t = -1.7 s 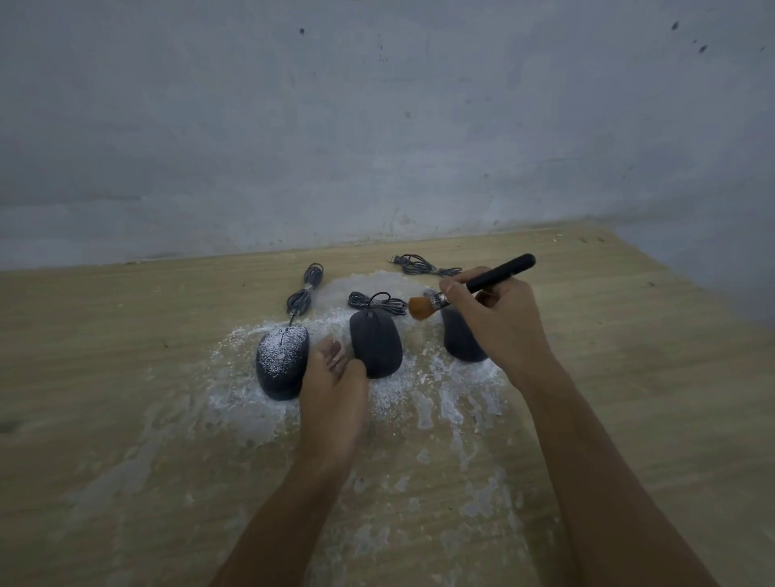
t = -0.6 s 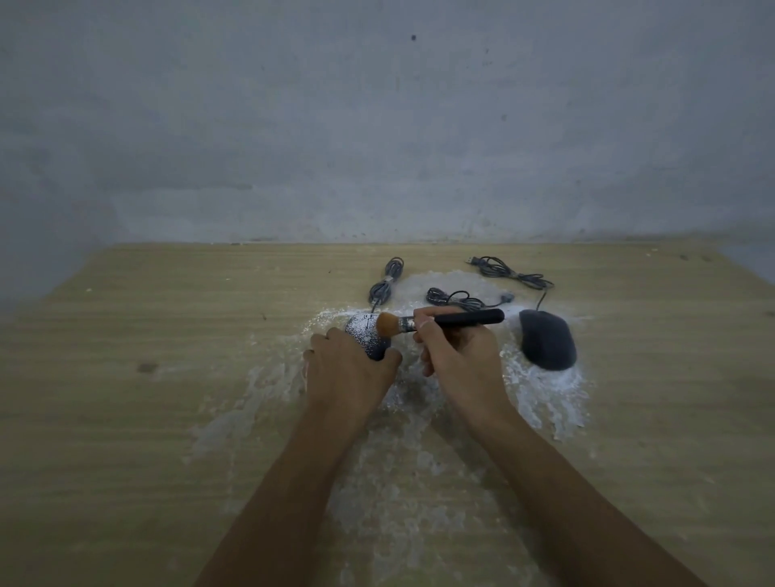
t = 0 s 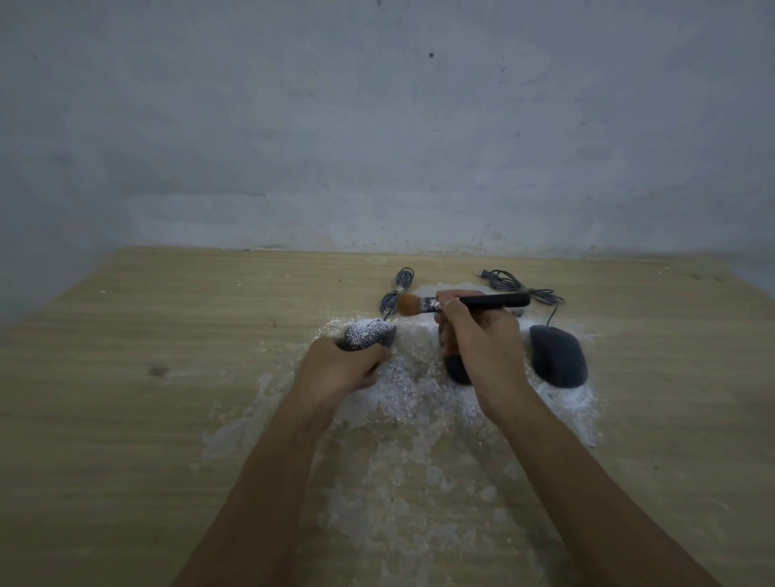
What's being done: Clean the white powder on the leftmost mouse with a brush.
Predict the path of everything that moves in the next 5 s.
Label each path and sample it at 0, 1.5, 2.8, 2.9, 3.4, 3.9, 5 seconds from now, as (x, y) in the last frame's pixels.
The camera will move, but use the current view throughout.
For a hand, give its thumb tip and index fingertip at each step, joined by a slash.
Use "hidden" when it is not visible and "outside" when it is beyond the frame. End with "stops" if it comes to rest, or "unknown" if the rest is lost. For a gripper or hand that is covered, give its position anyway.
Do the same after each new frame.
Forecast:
black-handled brush with orange bristles: (465, 303) (434, 261) (439, 267) (438, 262) (435, 271) (445, 268) (437, 264)
black wired computer mouse: (366, 340) (391, 328) (387, 327) stops
left hand: (386, 355)/(378, 356) (389, 355)/(383, 330) (385, 352)/(381, 333) (385, 352)/(382, 332) (379, 347)/(364, 319) stops
right hand: (445, 294)/(436, 304) (420, 259)/(413, 266) (423, 263)/(423, 276) (421, 261)/(423, 274) (422, 267)/(422, 280) (427, 267)/(427, 280) (419, 264)/(415, 271)

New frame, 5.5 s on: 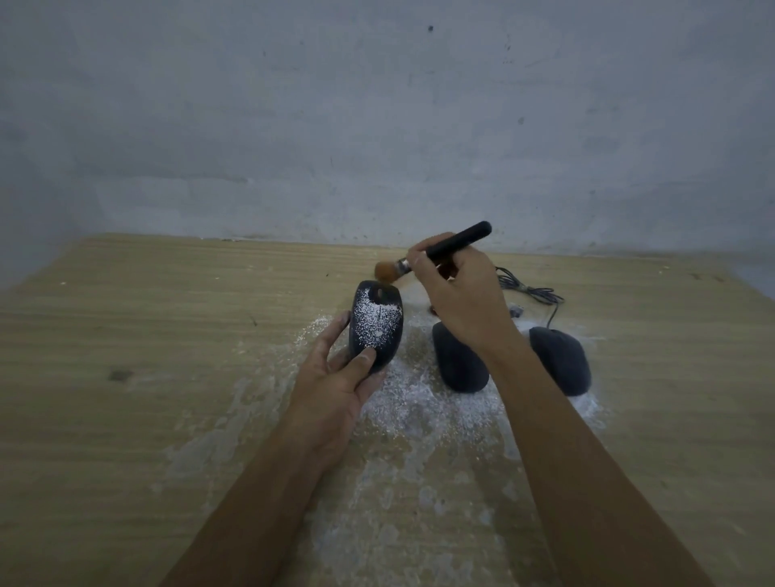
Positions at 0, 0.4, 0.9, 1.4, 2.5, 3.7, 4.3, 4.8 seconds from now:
black-handled brush with orange bristles: (434, 252) (443, 265) (440, 267) (433, 270) (428, 256) (429, 275) (442, 266) (431, 265)
left hand: (374, 357)/(355, 313) (369, 355)/(353, 315) (366, 354)/(350, 314) (364, 349)/(348, 314) (370, 350)/(350, 313) (353, 333)/(357, 318) (357, 337)/(361, 319) (369, 349)/(356, 315)
right hand: (416, 252)/(411, 261) (423, 262)/(422, 274) (422, 265)/(418, 279) (417, 267)/(413, 278) (408, 254)/(406, 264) (408, 272)/(412, 289) (424, 263)/(419, 274) (415, 266)/(410, 275)

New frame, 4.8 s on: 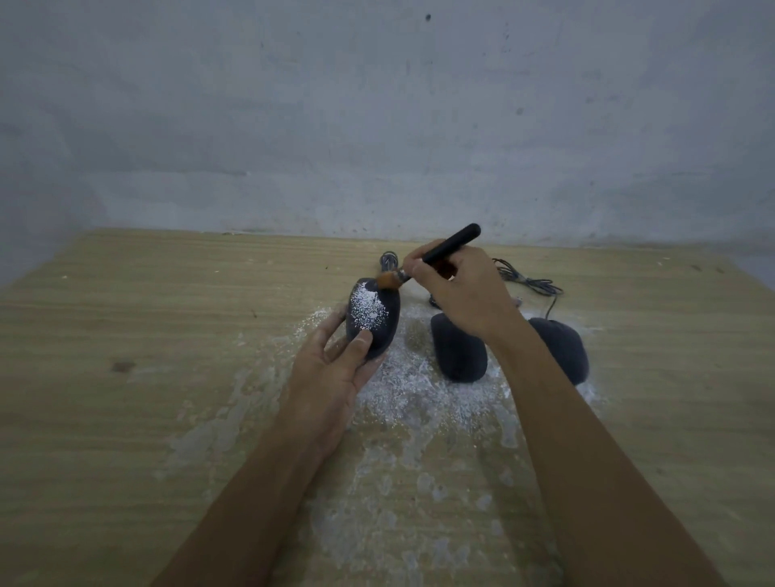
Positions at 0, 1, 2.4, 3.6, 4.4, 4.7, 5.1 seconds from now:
black-handled brush with orange bristles: (429, 257) (424, 258) (437, 248) (438, 243) (439, 254) (421, 259) (414, 265)
right hand: (413, 258)/(408, 266) (407, 266)/(402, 275) (419, 249)/(413, 256) (419, 238)/(411, 241) (419, 253)/(417, 266) (400, 262)/(398, 273) (393, 274)/(390, 280)

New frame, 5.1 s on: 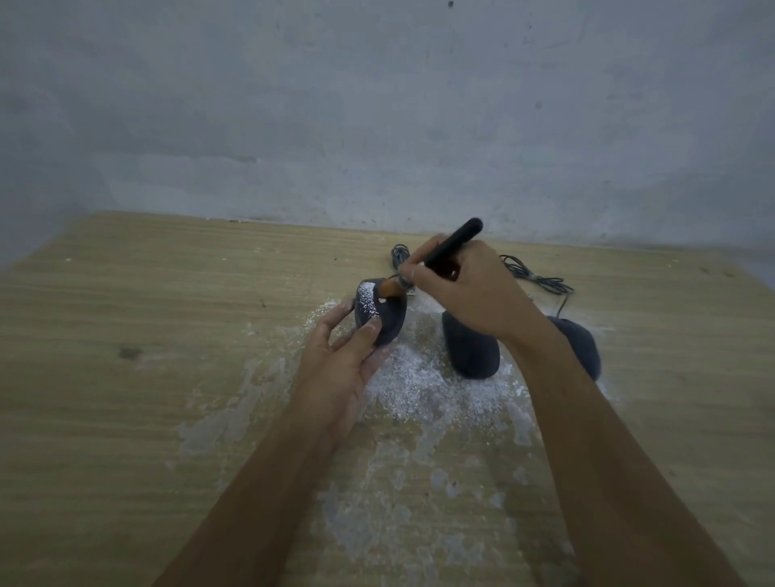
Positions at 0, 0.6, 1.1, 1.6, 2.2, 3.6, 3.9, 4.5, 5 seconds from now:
black-handled brush with orange bristles: (431, 259) (429, 260) (424, 288) (445, 253) (433, 250) (435, 256) (435, 256) (418, 275) (416, 265)
left hand: (375, 327)/(358, 301) (363, 324)/(362, 303) (359, 331)/(358, 307) (376, 329)/(358, 309) (389, 341)/(371, 308) (388, 333)/(368, 308) (387, 332)/(368, 308) (389, 331)/(372, 304) (379, 331)/(366, 303)
right hand: (409, 267)/(406, 274) (407, 271)/(402, 278) (402, 299)/(405, 306) (422, 257)/(418, 266) (409, 247)/(406, 247) (415, 256)/(413, 268) (414, 262)/(410, 270) (399, 280)/(394, 286) (395, 272)/(392, 278)

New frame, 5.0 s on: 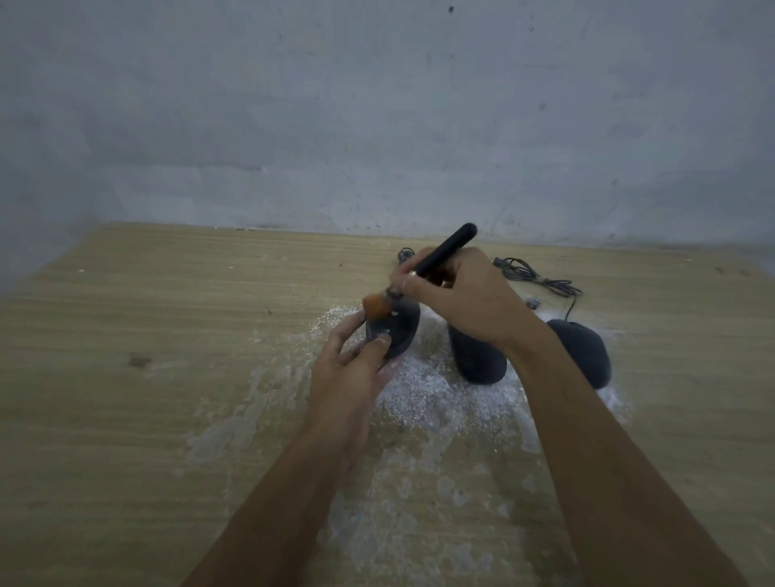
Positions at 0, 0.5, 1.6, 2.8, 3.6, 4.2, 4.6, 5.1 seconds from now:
black-handled brush with orange bristles: (420, 271) (413, 310) (448, 239) (421, 265) (414, 280) (461, 297) (450, 310) (437, 259)
black wired computer mouse: (392, 327) (389, 327) (391, 313) (389, 314) (388, 320) (397, 330) (399, 336) (402, 340)
left hand: (384, 337)/(371, 309) (356, 332)/(369, 318) (405, 336)/(365, 306) (403, 340)/(362, 305) (400, 331)/(350, 309) (371, 346)/(360, 327) (372, 349)/(366, 328) (379, 358)/(369, 335)
right hand: (399, 278)/(396, 285) (393, 321)/(394, 327) (425, 241)/(418, 248) (400, 271)/(398, 279) (396, 289)/(391, 296) (440, 294)/(434, 301) (427, 312)/(425, 315) (415, 258)/(414, 256)

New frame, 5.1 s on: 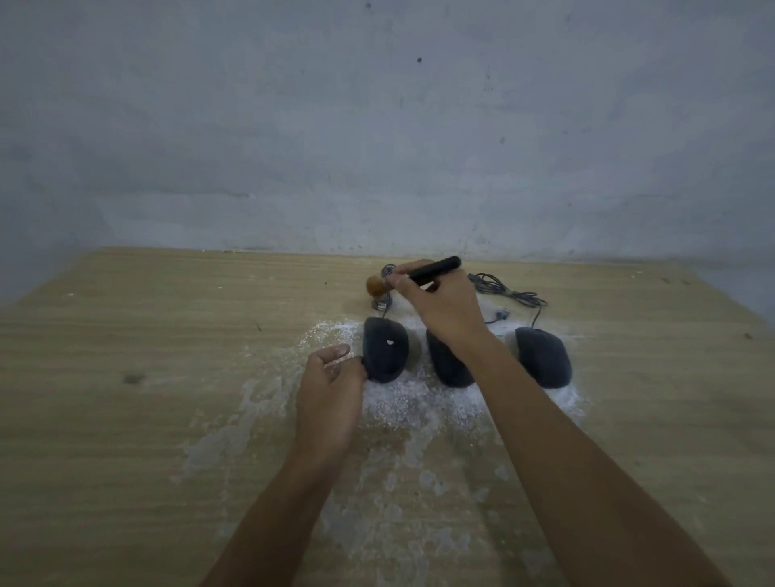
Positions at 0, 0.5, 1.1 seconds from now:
black-handled brush with orange bristles: (414, 275) (566, 306) (620, 346)
left hand: (364, 364)/(355, 344) (411, 352)/(423, 343) (582, 415)/(595, 421)
right hand: (394, 274)/(393, 273) (563, 301)/(555, 305) (628, 351)/(620, 334)

